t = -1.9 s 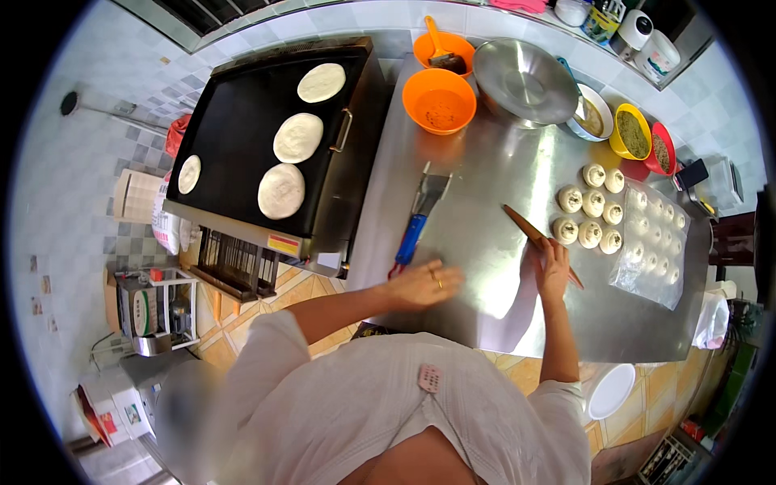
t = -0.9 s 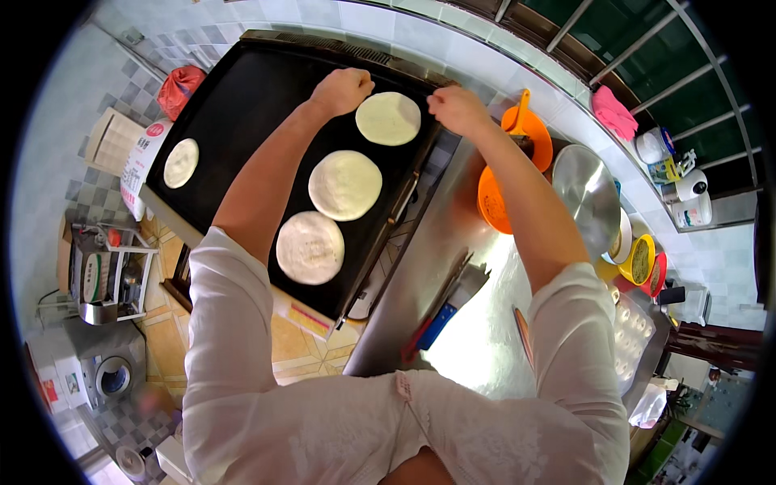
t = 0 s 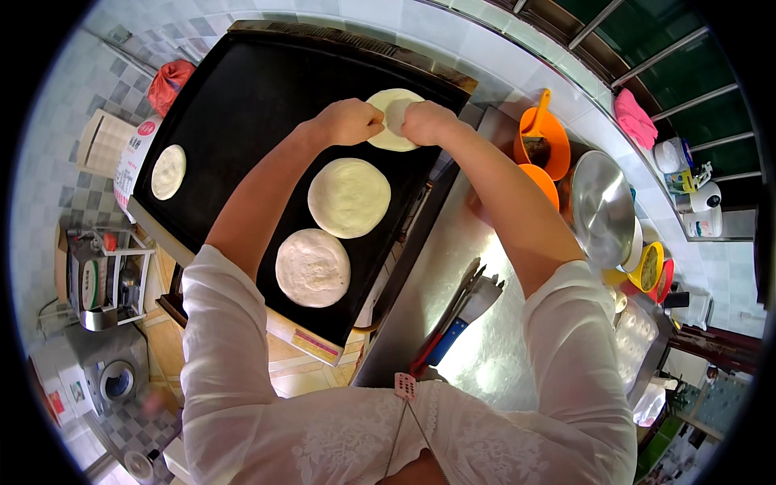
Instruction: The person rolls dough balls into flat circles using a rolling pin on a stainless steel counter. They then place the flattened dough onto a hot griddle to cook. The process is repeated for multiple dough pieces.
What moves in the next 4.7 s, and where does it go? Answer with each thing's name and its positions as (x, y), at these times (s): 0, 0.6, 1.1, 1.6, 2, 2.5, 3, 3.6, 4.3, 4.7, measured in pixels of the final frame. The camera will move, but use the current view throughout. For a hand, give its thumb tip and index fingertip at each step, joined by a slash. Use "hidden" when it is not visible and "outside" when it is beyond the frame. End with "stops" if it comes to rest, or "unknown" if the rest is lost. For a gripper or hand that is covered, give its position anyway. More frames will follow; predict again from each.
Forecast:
tapered wooden rolling pin: (536, 345) (536, 345) (536, 345) (536, 345) (536, 345) (536, 345) (536, 345) (534, 344) (529, 365) (532, 361)
herb-topped dough piece: (569, 345) (569, 345) (569, 345) (569, 345) (569, 345) (569, 345) (569, 345) (569, 345) (560, 343) (490, 366)
left hand: (378, 126)/(371, 128) (364, 101)/(354, 108) (370, 91)/(365, 96) (344, 184)/(340, 177) (315, 248)/(297, 233) (347, 205)/(353, 162) (344, 142)/(339, 122) (461, 234)/(477, 217) (543, 341)/(560, 332) (489, 363)/(493, 341)
right hand: (412, 133)/(410, 130) (423, 105)/(430, 112) (425, 98)/(429, 109) (536, 301)/(532, 308) (531, 356)/(528, 358) (522, 366)/(517, 366) (523, 373)/(519, 371) (534, 365)/(547, 353) (531, 377)/(543, 366) (537, 375)/(549, 365)

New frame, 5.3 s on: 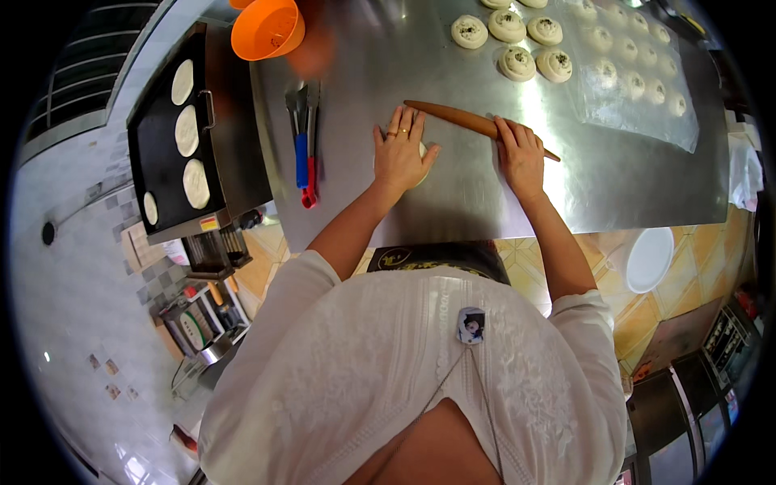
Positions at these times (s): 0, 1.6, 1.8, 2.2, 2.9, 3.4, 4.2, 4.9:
tapered wooden rolling pin: (484, 126) (416, 205) (417, 189) (410, 184) (417, 188) (405, 185) (403, 185) (405, 209)
herb-topped dough piece: (412, 162) (404, 164) (399, 163) (399, 163) (405, 156) (394, 170) stops
left hand: (431, 146)/(417, 115) (388, 151)/(381, 151) (375, 158)/(363, 139) (384, 175)/(365, 141) (407, 142)/(402, 128) (377, 167)/(362, 139) (379, 164)/(363, 129) (365, 170)/(358, 157)
right hand: (502, 142)/(498, 118) (442, 215)/(434, 190) (434, 204)/(433, 177) (416, 209)/(424, 171) (449, 198)/(442, 182) (430, 198)/(431, 168) (420, 200)/(431, 176) (448, 221)/(437, 199)

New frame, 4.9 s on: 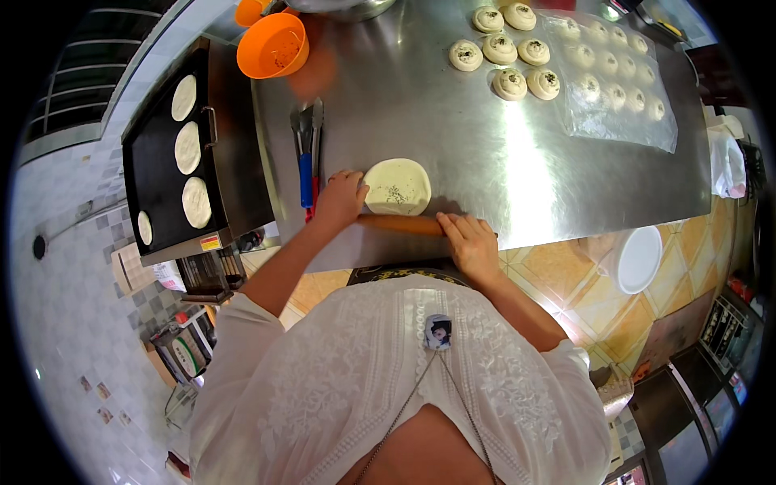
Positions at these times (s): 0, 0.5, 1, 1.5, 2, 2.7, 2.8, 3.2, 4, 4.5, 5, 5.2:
tapered wooden rolling pin: (413, 224) (410, 209) (410, 212) (413, 203) (417, 194) (411, 188) (395, 215) (438, 157) (452, 124) stops
herb-topped dough piece: (396, 188) (401, 184) (401, 184) (401, 184) (401, 184) (401, 184) (401, 184) (401, 184) (380, 204) (214, 232) (119, 197) (139, 188)
left hand: (369, 189)/(362, 177) (383, 203)/(361, 170) (386, 202)/(376, 164) (389, 184)/(382, 146) (399, 151)/(392, 114) (390, 146)/(383, 110) (365, 196)/(358, 161) (358, 160)/(348, 141) (365, 198)/(364, 190) (205, 220)/(209, 214) (163, 208)/(162, 214) (158, 214)/(158, 218)
right hand: (452, 236)/(442, 215) (424, 237)/(426, 200) (425, 241)/(434, 204) (430, 225)/(443, 190) (443, 213)/(465, 183) (435, 195)/(458, 165) (425, 235)/(424, 207) (480, 183)/(470, 161) (381, 174)/(375, 168) (218, 191)/(223, 201) (130, 191)/(126, 185) (154, 193)/(149, 189)

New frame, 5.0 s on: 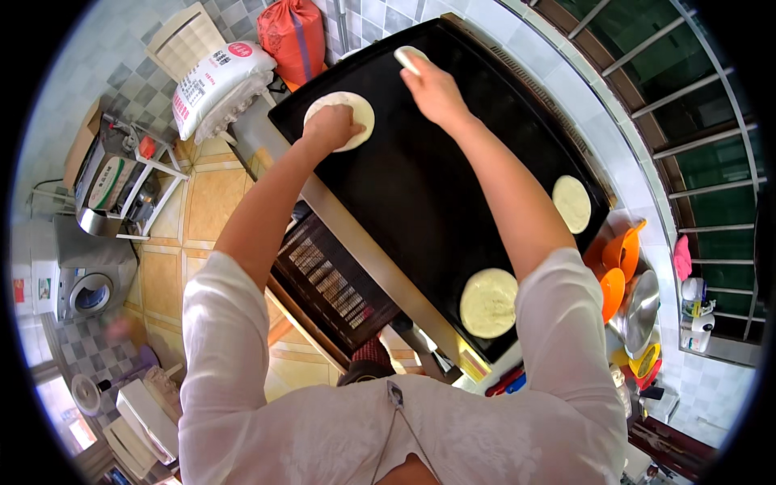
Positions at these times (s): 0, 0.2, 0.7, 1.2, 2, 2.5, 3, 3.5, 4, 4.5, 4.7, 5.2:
herb-topped dough piece: (412, 59) (400, 83) (398, 84) (396, 85) stops
herb-topped dough piece: (595, 383) (595, 383) (595, 383) (595, 383) (595, 383) (595, 383) (595, 383) (595, 383) (595, 383) (592, 378) (591, 376) (537, 408)
left hand: (362, 131)/(345, 128) (351, 124)/(339, 122) (372, 93)/(376, 81) (373, 95)/(374, 76) (381, 103)/(396, 87) (368, 69)/(375, 63) (367, 82)/(376, 74) (350, 76)/(358, 65) (552, 154)/(568, 147) (580, 376)/(598, 362) (576, 373)/(590, 367) (523, 405)/(536, 386)
right hand: (402, 71)/(404, 51) (376, 99)/(375, 82) (410, 113)/(406, 92) (423, 101)/(420, 83) (544, 343)/(546, 327) (428, 158)/(438, 128) (386, 130)/(394, 102) (414, 108)/(426, 83) (559, 365)/(577, 355) (545, 409)/(558, 401) (548, 415)/(561, 409) (552, 413)/(565, 407)

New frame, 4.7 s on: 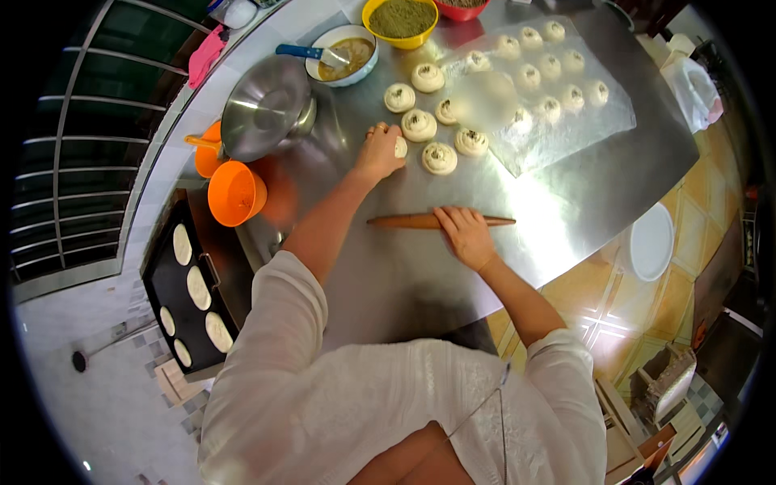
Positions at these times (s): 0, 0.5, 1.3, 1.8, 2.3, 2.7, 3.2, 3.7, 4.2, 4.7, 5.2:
tapered wooden rolling pin: (440, 221) (442, 210) (431, 213) (373, 248) (385, 270) (385, 262) (390, 310) (387, 281) (389, 293) (394, 295) (385, 329)
herb-topped dough piece: (395, 147) (381, 269) (376, 262) (376, 262) (376, 262) (376, 262) (378, 272) (377, 269) (377, 269) (377, 269) (376, 284)
left hand: (401, 163)/(398, 136) (398, 271)/(379, 245) (372, 269)/(338, 253) (363, 228)/(336, 209) (379, 257)/(354, 229) (372, 238)/(349, 215) (369, 270)/(363, 276) (367, 270)/(345, 249) (373, 287)/(346, 262) (374, 285)/(347, 263) (361, 281)/(357, 280)
right hand: (446, 228)/(437, 207) (450, 217)/(441, 196) (463, 222)/(450, 201) (382, 221)/(386, 188) (399, 270)/(400, 235) (397, 264)/(401, 226) (424, 308)/(410, 292) (403, 288)/(400, 253) (413, 305)/(403, 272) (432, 296)/(423, 280) (430, 318)/(413, 308)

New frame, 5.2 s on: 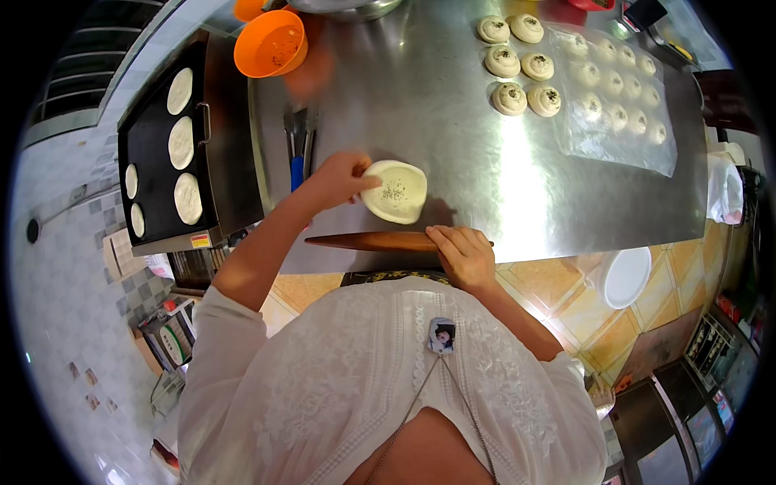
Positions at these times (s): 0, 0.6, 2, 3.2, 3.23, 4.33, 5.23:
tapered wooden rolling pin: (399, 241) (403, 193) (410, 208) (398, 223) (397, 223) (449, 133) (449, 133)
herb-topped dough piece: (394, 192) (392, 192) (392, 192) (392, 192) (392, 192) (398, 203) (164, 214)
left hand: (380, 183)/(371, 181) (379, 178)/(358, 146) (376, 187)/(363, 159) (375, 220)/(371, 181) (378, 214)/(374, 175) (379, 195)/(377, 189) (163, 200)/(171, 195)
right hand: (443, 246)/(432, 229) (417, 208)/(424, 170) (427, 212)/(434, 184) (411, 259)/(413, 221) (419, 248)/(424, 212) (434, 179)/(419, 154) (178, 165)/(183, 176)

